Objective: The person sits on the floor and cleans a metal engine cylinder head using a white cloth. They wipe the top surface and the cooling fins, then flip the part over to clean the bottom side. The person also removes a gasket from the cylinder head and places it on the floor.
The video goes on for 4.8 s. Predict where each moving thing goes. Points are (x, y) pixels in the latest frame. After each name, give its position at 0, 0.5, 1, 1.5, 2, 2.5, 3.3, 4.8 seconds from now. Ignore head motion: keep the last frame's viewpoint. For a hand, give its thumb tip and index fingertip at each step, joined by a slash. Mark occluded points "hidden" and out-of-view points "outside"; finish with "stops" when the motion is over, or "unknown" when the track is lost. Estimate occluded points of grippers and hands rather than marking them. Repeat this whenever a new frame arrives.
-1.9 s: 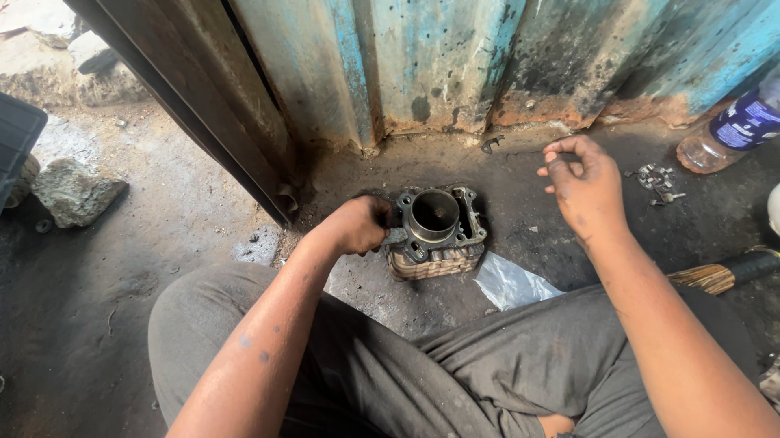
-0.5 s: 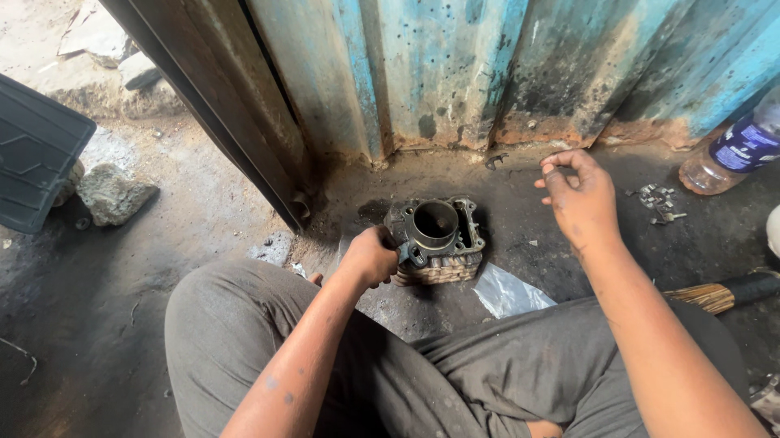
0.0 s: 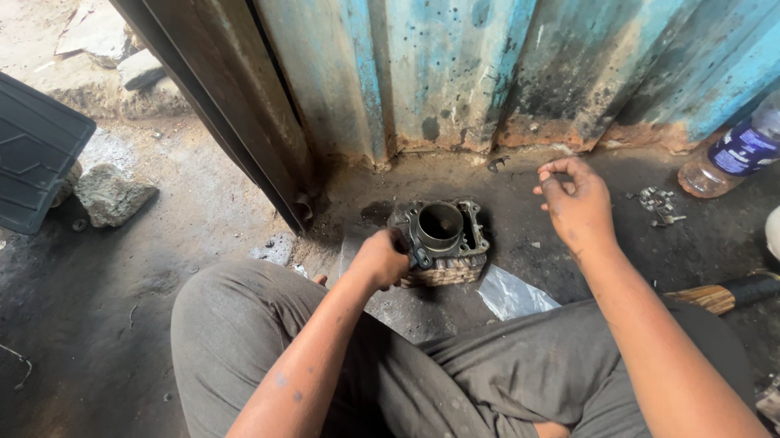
flat metal scraper blade: (411, 253) (418, 255) (415, 266) (428, 268) (440, 267) (451, 265) (448, 264) (452, 272)
left hand: (407, 258)/(408, 246) (416, 258)/(409, 258) (416, 277)/(408, 278) (431, 277)/(422, 278) (445, 278)/(441, 280) (458, 273)/(456, 283) (450, 269)/(446, 268) (451, 283)/(448, 285)
right hand: (545, 177)/(543, 173) (541, 180)/(539, 176) (540, 176)/(540, 175) (539, 179)/(540, 178) (540, 179)/(540, 178) (539, 178)/(538, 177) (539, 177)/(539, 178) (529, 186)/(532, 189)

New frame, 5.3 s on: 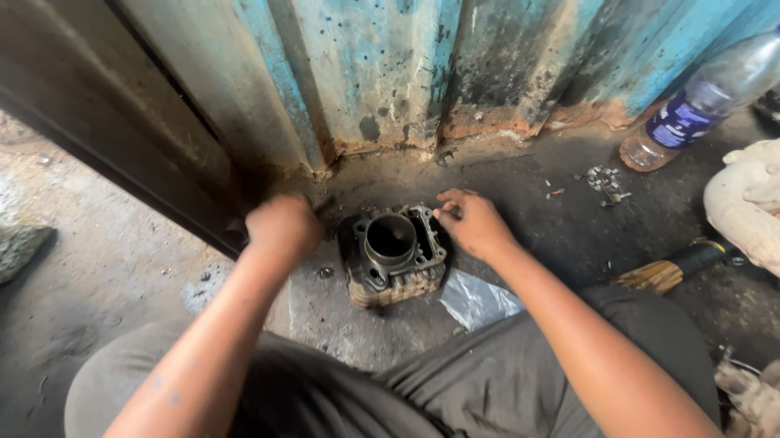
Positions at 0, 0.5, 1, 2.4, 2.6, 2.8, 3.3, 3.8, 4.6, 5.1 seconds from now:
flat metal scraper blade: (324, 206) hidden hidden hidden hidden hidden (321, 236) stops
left hand: (311, 224)/(300, 218) (312, 232)/(310, 222) (337, 239)/(351, 220) (354, 225)/(352, 223) (353, 227)/(351, 223) (352, 227)/(348, 221) (372, 234)/(368, 252) (366, 259)/(364, 264) (367, 265)/(364, 270) (367, 266)/(367, 270)
right hand: (437, 214)/(443, 199) (419, 222)/(422, 215) (421, 222)/(421, 218) (426, 217)/(426, 211) (427, 214)/(425, 208) (428, 212)/(426, 207) (428, 214)/(427, 209) (447, 199)/(446, 195) stops

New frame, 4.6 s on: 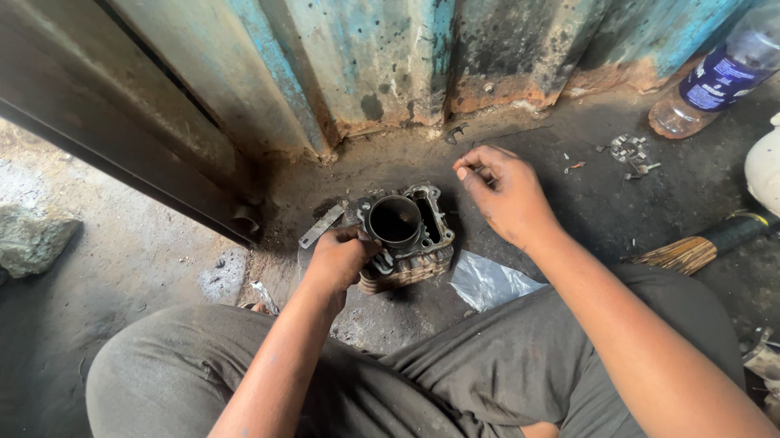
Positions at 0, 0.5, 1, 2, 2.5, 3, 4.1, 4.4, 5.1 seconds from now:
thin gray gasket: (399, 231) (399, 231) (399, 231) (399, 231) (397, 230) (397, 231) (396, 232) (397, 226) (393, 188)
left hand: (375, 245)/(372, 250) (375, 246)/(375, 249) (371, 237)/(370, 237) (361, 208)/(363, 214) (363, 211)/(362, 215) (366, 242)/(361, 219) (372, 246)/(367, 225) (374, 242)/(366, 219) (365, 210)/(355, 187)
right hand: (463, 176)/(461, 168) (462, 176)/(460, 169) (461, 175)/(458, 171) (430, 225)/(428, 218) (430, 231)/(430, 225) (428, 235)/(434, 234) (428, 236)/(431, 231) (427, 233)/(429, 230) (450, 183)/(447, 190)

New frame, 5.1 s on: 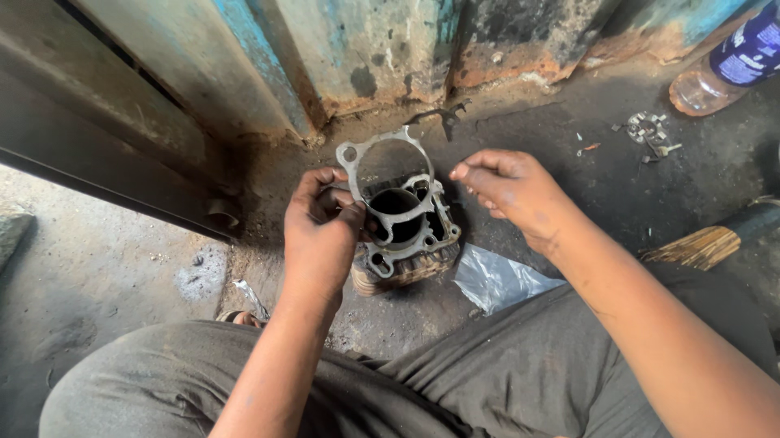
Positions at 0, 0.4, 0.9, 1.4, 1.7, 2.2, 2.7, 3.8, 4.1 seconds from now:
thin gray gasket: (391, 178) (400, 182) (399, 179) (402, 189) (406, 186) (515, 128) stops
left hand: (360, 205)/(348, 177) (363, 204)/(356, 173) (362, 201)/(360, 175) (363, 200)/(361, 185) (361, 198)/(361, 182) (308, 185)/(301, 168) (144, 309)/(50, 276) (167, 305)/(152, 298) (363, 425)/(372, 324)
right hand: (458, 172)/(453, 179) (475, 144)/(472, 144) (473, 151)/(470, 157) (452, 178)/(449, 171) (451, 183)/(454, 181) (564, 107)/(588, 109) (559, 117)/(560, 95) (643, 378)/(657, 343) (579, 405)/(564, 369)

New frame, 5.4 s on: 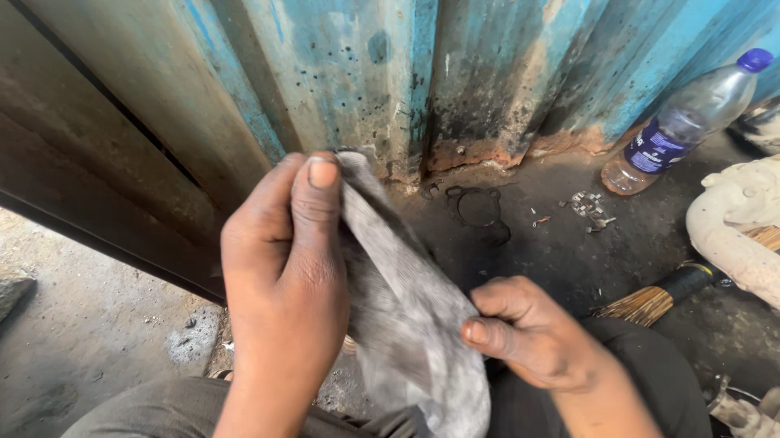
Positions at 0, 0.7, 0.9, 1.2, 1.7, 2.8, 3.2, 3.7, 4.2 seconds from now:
grayish white cloth: (408, 310) (561, 332) (505, 326) (477, 333) (467, 328) (442, 326) (426, 315) (420, 328) (422, 329)
left hand: (327, 161)/(359, 185) (505, 310)/(499, 313) (356, 249)/(344, 249) (380, 245)/(357, 234) (382, 245)/(360, 239) (384, 246)/(365, 241) (384, 246)/(363, 239) (383, 244)/(362, 236) (386, 245)/(368, 240)
right hand: (467, 336)/(451, 339) (613, 236)/(601, 226) (487, 265)/(489, 233) (439, 267)/(407, 250) (465, 299)/(430, 293) (466, 341)/(441, 331) (425, 355)/(426, 309) (423, 364)/(420, 323) (419, 363)/(424, 322)

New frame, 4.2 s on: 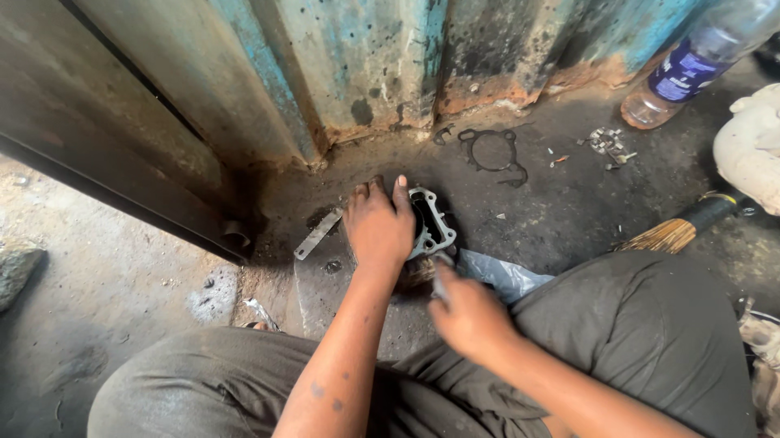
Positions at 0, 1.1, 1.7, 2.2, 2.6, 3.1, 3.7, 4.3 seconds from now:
finned metal engine cylinder block: (417, 238) (417, 238) (417, 238) (417, 262) (412, 246) (405, 275) (425, 272) (390, 205)
grayish white cloth: (441, 270) (512, 292) hidden hidden hidden hidden hidden hidden
left hand: (399, 184)/(378, 181) (505, 247)/(517, 214) (515, 292)/(505, 260) (414, 277)/(406, 230) (422, 255)/(422, 206) (420, 302)/(427, 220) (450, 240)/(428, 221) (405, 137)/(377, 150)
right hand: (440, 304)/(442, 263) (530, 224)/(483, 238) (640, 209)/(590, 217) (456, 232)/(472, 234) (441, 242)/(453, 241) (433, 248)/(434, 235) (433, 207)/(443, 217) (450, 186)/(444, 184)

